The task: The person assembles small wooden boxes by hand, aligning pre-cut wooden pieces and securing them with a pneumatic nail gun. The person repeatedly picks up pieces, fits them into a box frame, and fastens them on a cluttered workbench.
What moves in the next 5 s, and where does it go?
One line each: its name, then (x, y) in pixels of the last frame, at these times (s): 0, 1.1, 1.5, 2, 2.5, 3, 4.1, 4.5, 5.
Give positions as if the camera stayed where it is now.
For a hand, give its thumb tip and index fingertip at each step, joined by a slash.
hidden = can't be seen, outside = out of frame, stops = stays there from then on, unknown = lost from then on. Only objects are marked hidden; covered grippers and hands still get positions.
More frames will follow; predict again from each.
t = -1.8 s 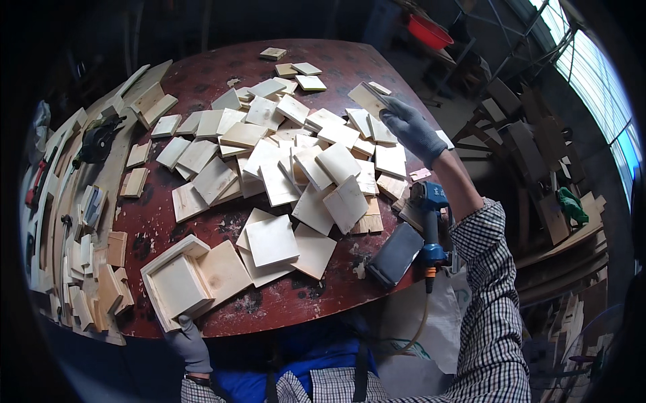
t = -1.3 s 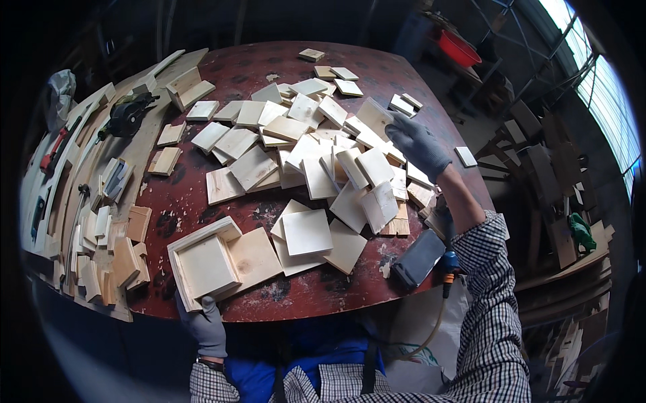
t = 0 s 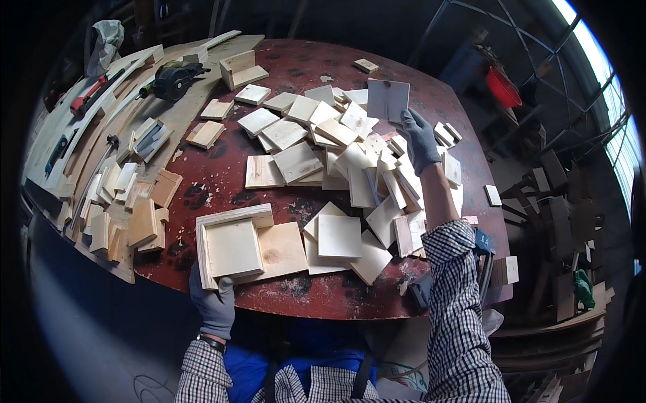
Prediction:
wooden box corner frame: (242, 245) (238, 232) (241, 231) (236, 231) (249, 240) (252, 245) (249, 247) stops
square wooden board with small knot: (388, 101) (233, 241) (234, 240) (231, 235) (381, 155) hidden hidden hidden hidden
left hand: (231, 276)/(210, 256) (238, 268)/(212, 243) (236, 267)/(212, 242) (234, 270)/(212, 246) (242, 273)/(214, 246) (246, 280)/(215, 251) stops
right hand: (402, 109)/(396, 106) (256, 269)/(239, 239) (247, 264)/(254, 223) (244, 250)/(241, 230) (386, 166)/(392, 165) (310, 177)/(301, 140) (354, 166)/(345, 140) (394, 142)/(382, 115) (393, 142)/(388, 133)

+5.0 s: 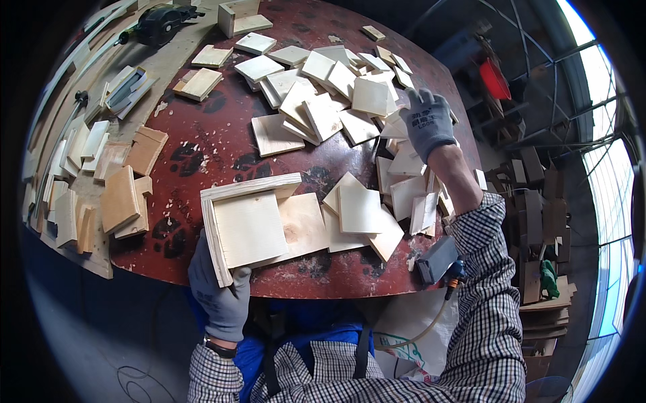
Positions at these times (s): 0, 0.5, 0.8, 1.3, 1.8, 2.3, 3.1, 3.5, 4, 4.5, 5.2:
wooden box corner frame: (254, 224) (252, 222) (253, 221) (247, 221) (246, 215) (250, 212) (247, 196) (241, 206) (241, 203) (245, 213) (244, 206)
square wooden board with brown corner: hidden hidden hidden hidden hidden (408, 159) (234, 208) stops
square wooden board: hidden (394, 127) (405, 125) (397, 152) stops
left hand: (250, 267)/(209, 232) (242, 261)/(210, 235) (242, 260)/(210, 234) (235, 260)/(204, 237) (233, 255)/(202, 233) (234, 249)/(208, 231) (239, 247)/(203, 222) (243, 253)/(207, 224) (239, 249)/(204, 221) (245, 258)/(183, 223) (245, 246)/(200, 218)
right hand: (408, 116)/(403, 106) (390, 198)/(376, 159) (408, 180)/(386, 141) (402, 190)/(403, 164) (387, 227)/(391, 178) (428, 159)/(427, 161) (263, 256)/(246, 239) (274, 255)/(256, 241) (269, 254)/(257, 228) (319, 260)/(331, 224) (272, 229)/(283, 192)

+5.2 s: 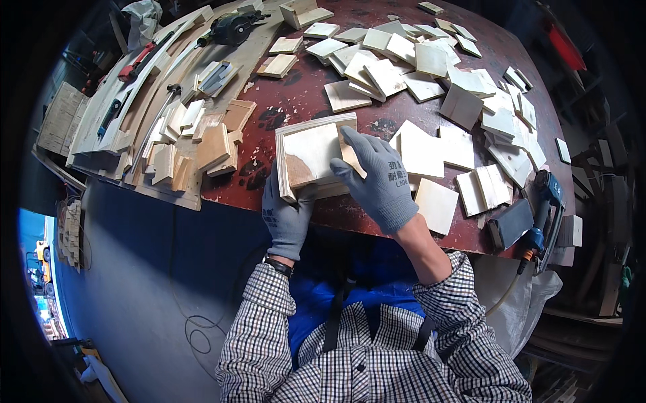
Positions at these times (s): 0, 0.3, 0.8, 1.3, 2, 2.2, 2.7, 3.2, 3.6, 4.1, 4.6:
wooden box corner frame: (318, 153) (317, 154) (317, 153) (317, 153) (319, 154) (317, 154) (318, 152) (332, 147) (331, 150) (324, 147) (324, 145)
square wooden board with brown corner: (312, 154) (322, 158) (320, 160) (314, 153) (313, 153) (308, 154) (301, 155) (300, 150) (289, 148) (272, 144) (268, 141)
stack of square wooden boards: (314, 169) (314, 169) (314, 169) (314, 169) (314, 169) (314, 169) (314, 169) (314, 166) (307, 162) (298, 155) (294, 151)
left hand: (316, 185)/(281, 164) (318, 188)/(281, 162) (315, 187)/(281, 160) (317, 186)/(280, 161) (313, 185)/(280, 163) (308, 184)/(286, 169) (311, 182)/(269, 115) (301, 176)/(294, 122) (299, 182)/(292, 122) (286, 176)/(289, 120) (280, 178)/(285, 119)
right hand: (334, 164)/(342, 132) (352, 174)/(343, 149) (349, 142)/(340, 118) (321, 177)/(332, 140) (321, 191)/(345, 142) (321, 189)/(343, 141) (324, 193)/(344, 146) (329, 185)/(365, 141) (326, 187)/(350, 156) (320, 184)/(344, 158) (336, 174)/(343, 163)

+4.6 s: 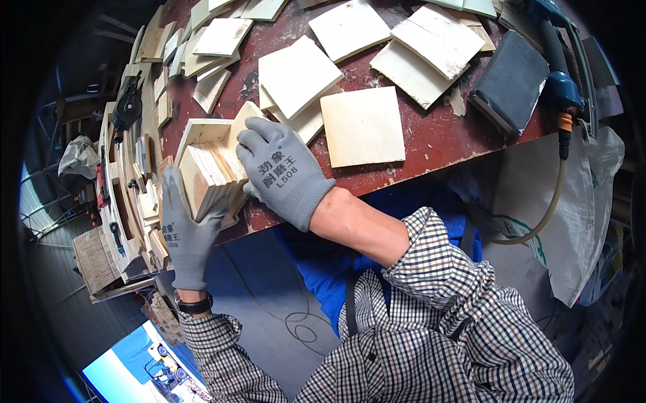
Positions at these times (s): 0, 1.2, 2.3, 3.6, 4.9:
wooden box corner frame: (220, 153) (221, 157) (221, 168) (220, 169) (230, 162)
stack of square wooden boards: (208, 177) (196, 177) (213, 212) (190, 232) (190, 232)
left hand: (218, 206)/(174, 169) (210, 202)/(174, 175) (231, 229)/(196, 213) (247, 208)/(195, 217) (265, 181)/(214, 193)
right hand: (247, 170)/(248, 152) (245, 175)/(235, 156) (256, 170)/(240, 150) (254, 187)/(227, 135) (259, 183)/(237, 125)

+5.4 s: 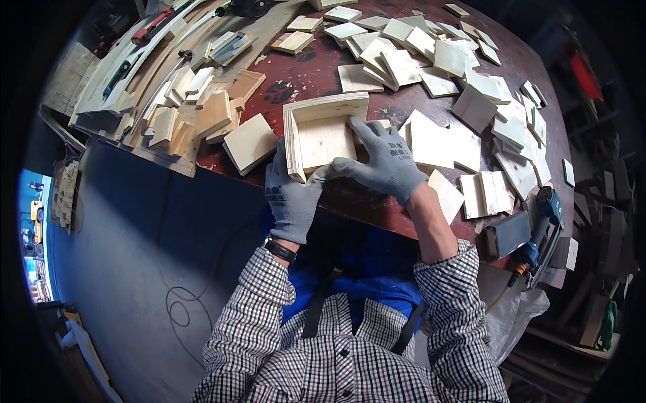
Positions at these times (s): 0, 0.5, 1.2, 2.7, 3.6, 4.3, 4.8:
blue pneumatic nail gun: (543, 228) (543, 228) (543, 228) (539, 215) (561, 220) (387, 128) (390, 127)
wooden box corner frame: (327, 133) (324, 135) (325, 135) (338, 135) (330, 138) (311, 136) (312, 139)
left hand: (333, 170)/(289, 139) (333, 168)/(287, 136) (328, 171)/(279, 146) (320, 178)/(326, 143) (333, 179)/(328, 141) (342, 182)/(340, 145) (342, 184)/(341, 148)
right hand: (335, 165)/(355, 121) (339, 153)/(356, 121) (342, 148)/(336, 131) (527, 203)/(541, 216) (558, 232)/(550, 226) (371, 135)/(386, 147) (374, 149)/(382, 148)

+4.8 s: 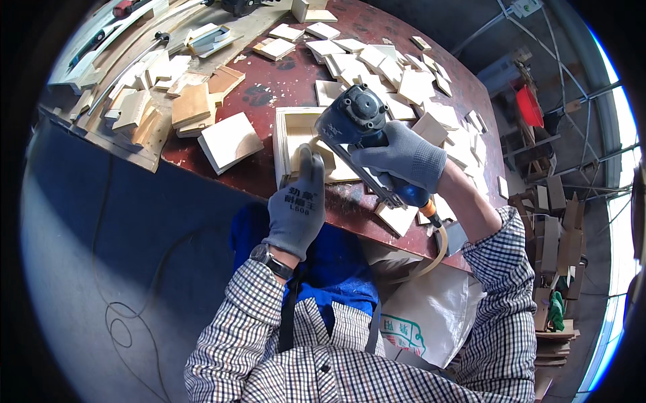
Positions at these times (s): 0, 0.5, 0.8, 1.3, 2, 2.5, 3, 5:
blue pneumatic nail gun: (368, 141) (365, 144) (358, 163) (350, 161) (354, 166) (492, 225) (476, 218) (495, 225)
wooden box corner frame: (305, 143) (302, 138) (317, 150) stops
left hand: (309, 190)/(313, 156) (311, 191)/(313, 155) (287, 252)/(285, 225) (204, 281)/(192, 260) (232, 255)/(230, 235) (184, 282)/(173, 265) (209, 242)/(192, 211) (247, 179)/(222, 129)
right hand: (358, 159)/(358, 159) (350, 152)/(350, 158) (344, 178)/(344, 176) (336, 179)/(344, 184) (334, 176)/(331, 174) (480, 233)/(485, 214) (469, 225)/(490, 214) (498, 203)/(517, 194)

